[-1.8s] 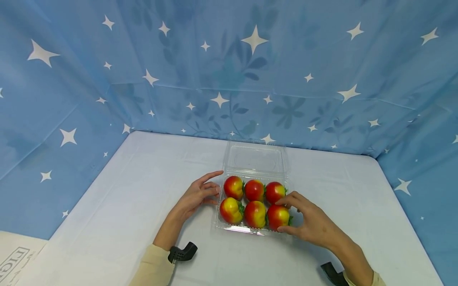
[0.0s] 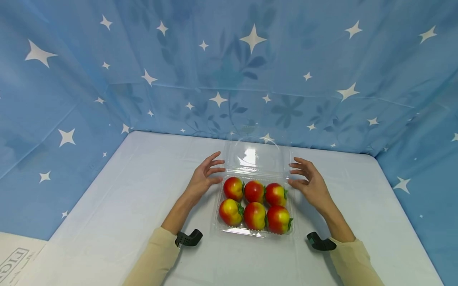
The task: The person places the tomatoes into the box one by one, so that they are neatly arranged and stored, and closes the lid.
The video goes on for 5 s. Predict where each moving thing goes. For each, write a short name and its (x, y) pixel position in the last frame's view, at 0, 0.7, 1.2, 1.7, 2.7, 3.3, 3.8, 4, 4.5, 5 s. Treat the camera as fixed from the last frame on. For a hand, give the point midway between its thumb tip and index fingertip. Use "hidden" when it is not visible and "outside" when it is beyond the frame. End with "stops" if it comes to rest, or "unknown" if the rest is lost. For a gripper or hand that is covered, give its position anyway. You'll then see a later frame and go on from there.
red and yellow tomato: (278, 219) (280, 214) (282, 210) (281, 203) (280, 190) (282, 184) stops
clear plastic clamshell box: (255, 195) (258, 187) (259, 184) (259, 180) (261, 174) stops
left hand: (225, 165) (227, 159) (225, 142) (227, 139) (228, 165) (231, 178) stops
right hand: (294, 169) (303, 158) (309, 153) (309, 154) (311, 173) (305, 178) (302, 181) (301, 181) (301, 185) (300, 189)

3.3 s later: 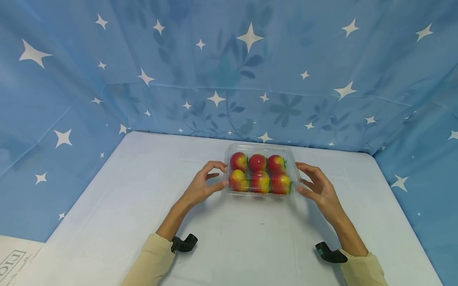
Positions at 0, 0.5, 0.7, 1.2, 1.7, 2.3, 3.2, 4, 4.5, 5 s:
right hand: (303, 177) (300, 180) (299, 180) (299, 184) (298, 188) stops

